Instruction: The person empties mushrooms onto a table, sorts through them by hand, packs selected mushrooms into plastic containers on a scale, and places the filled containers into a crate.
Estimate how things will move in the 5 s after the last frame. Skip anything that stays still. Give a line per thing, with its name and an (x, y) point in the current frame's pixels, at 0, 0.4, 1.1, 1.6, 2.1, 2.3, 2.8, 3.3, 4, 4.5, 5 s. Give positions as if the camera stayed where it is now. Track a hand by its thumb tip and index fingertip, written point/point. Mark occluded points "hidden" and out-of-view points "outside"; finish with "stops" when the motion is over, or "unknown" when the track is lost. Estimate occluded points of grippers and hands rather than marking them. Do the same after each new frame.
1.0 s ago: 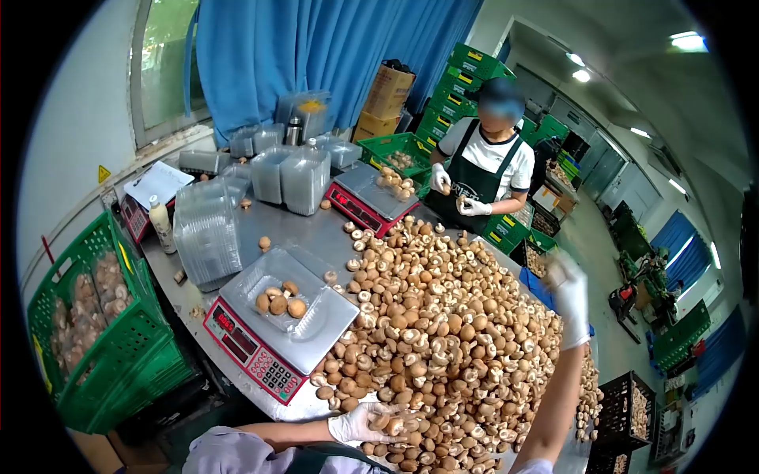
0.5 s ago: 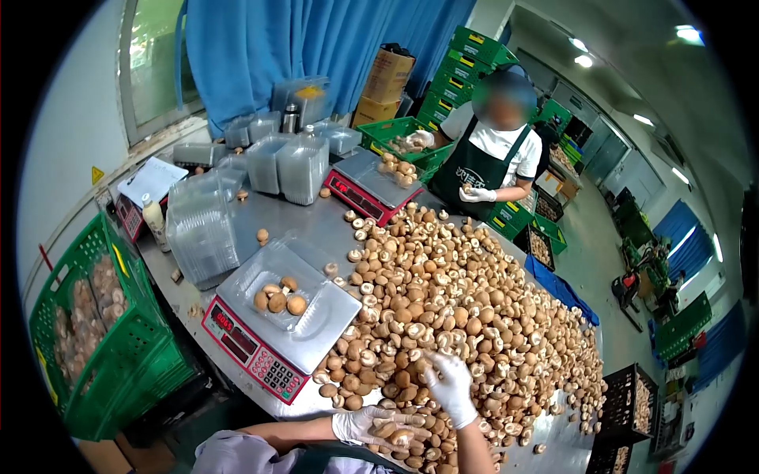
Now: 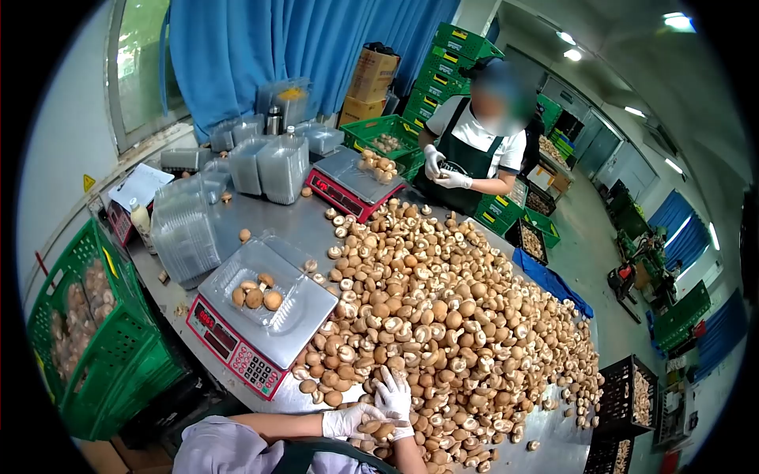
brown shiitake mushroom: (377, 428) (377, 423) (380, 413) (374, 413) (371, 401) (365, 395) (360, 392) (254, 274) stops
left hand: (378, 421)/(401, 420) (378, 418)/(397, 409) (382, 401)/(396, 418) (374, 398)/(388, 413) (370, 386)/(388, 401) (363, 382)/(384, 394) (358, 374)/(373, 380) (266, 281)/(256, 257) (358, 414)/(370, 398) stops
right hand: (377, 391)/(375, 381) (376, 391)/(375, 382) (379, 394)/(378, 383) (432, 411)/(433, 404) (425, 412)/(433, 404) (418, 408)/(424, 400) (405, 411)/(407, 403) (398, 411)/(398, 404) (420, 428)/(421, 422) (441, 430)/(446, 423) (418, 395)/(424, 385)

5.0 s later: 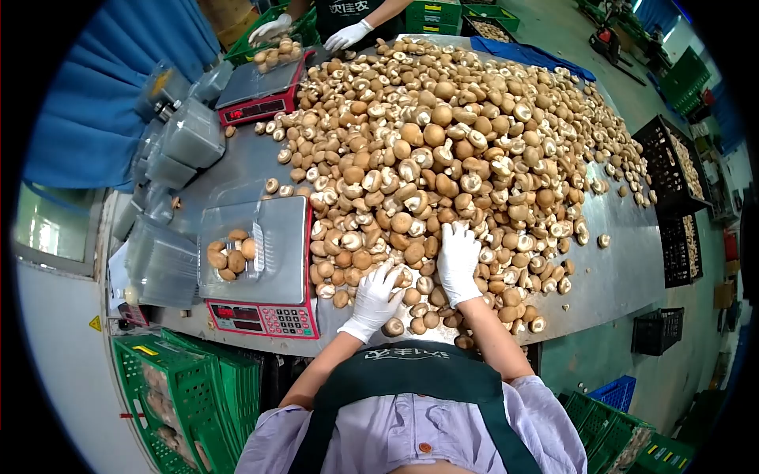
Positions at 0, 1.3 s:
left hand: (402, 293)/(399, 268) (412, 269)/(423, 245)
right hand: (448, 241)/(448, 226) (487, 257)/(475, 255)

